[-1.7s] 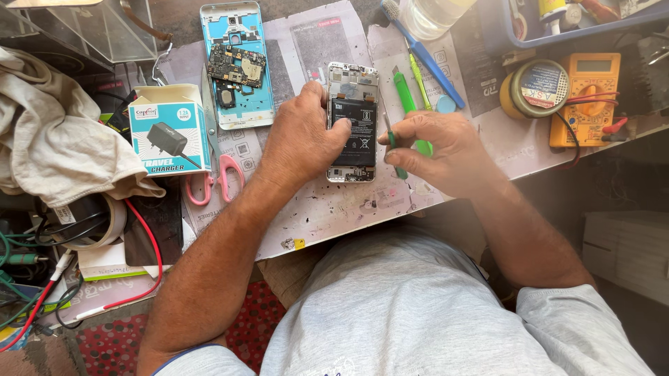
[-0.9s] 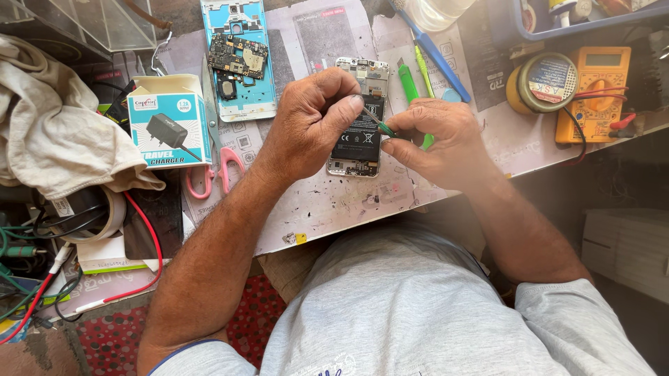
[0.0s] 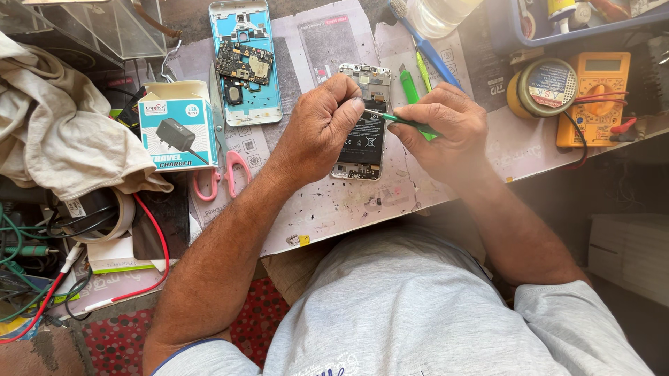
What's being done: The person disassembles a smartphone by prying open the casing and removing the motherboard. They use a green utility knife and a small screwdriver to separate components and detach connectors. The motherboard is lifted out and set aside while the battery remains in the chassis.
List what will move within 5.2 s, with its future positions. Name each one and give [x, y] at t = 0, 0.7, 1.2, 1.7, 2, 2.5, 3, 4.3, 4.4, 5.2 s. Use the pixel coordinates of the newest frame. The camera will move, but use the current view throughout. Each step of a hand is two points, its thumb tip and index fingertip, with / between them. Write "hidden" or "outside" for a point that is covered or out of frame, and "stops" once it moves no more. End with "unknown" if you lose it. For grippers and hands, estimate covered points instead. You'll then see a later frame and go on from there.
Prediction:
opened smartphone chassis with black battery: [363, 123] [363, 123] [363, 123] [363, 123] [363, 123] [362, 121] [362, 118] [352, 126] [349, 129] [337, 107]
small green screwdriver: [398, 120] [399, 123] [396, 127] [401, 127] [401, 124] [394, 113] [389, 115] [375, 122] [374, 122] [411, 157]
left hand: [358, 102]/[354, 113] [365, 112]/[355, 122] [364, 115]/[349, 132] [365, 118]/[359, 122] [358, 112]/[355, 118] [344, 118]/[316, 97] [354, 118]/[314, 77] [348, 91]/[346, 110] [344, 92]/[349, 109] [313, 77]/[362, 74]
right hand: [387, 127]/[399, 111] [389, 134]/[402, 117] [392, 136]/[398, 121] [384, 138]/[400, 121] [385, 135]/[403, 119] [387, 118]/[397, 114] [384, 120]/[392, 115] [378, 128]/[382, 122] [380, 127]/[382, 122] [412, 161]/[418, 150]

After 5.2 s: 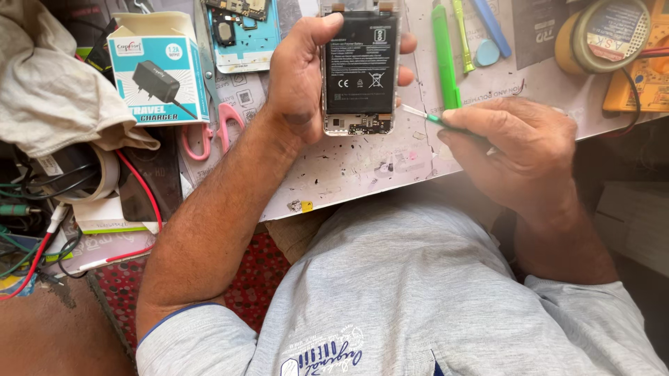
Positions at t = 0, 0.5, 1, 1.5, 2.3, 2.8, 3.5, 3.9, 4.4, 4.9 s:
opened smartphone chassis with black battery: [361, 56] [351, 55] [350, 55] [352, 52] [350, 54] [350, 53] [339, 42] stops
small green screwdriver: [441, 122] [406, 116] [428, 106] [465, 74] [390, 116] [384, 114] stops
left hand: [329, 17]/[388, 16] [320, 12]/[372, 12] [314, 9]/[370, 14] [331, 13]/[375, 20] [327, 15]/[363, 10] [326, 13]/[356, 8] [303, 1]/[352, 3] [302, 5]/[349, 1] stops
right hand: [441, 127]/[451, 114] [410, 124]/[415, 115] [424, 113]/[431, 96] [452, 88]/[457, 66] [396, 125]/[399, 113] [396, 123]/[394, 116] [386, 123]/[386, 101] stops

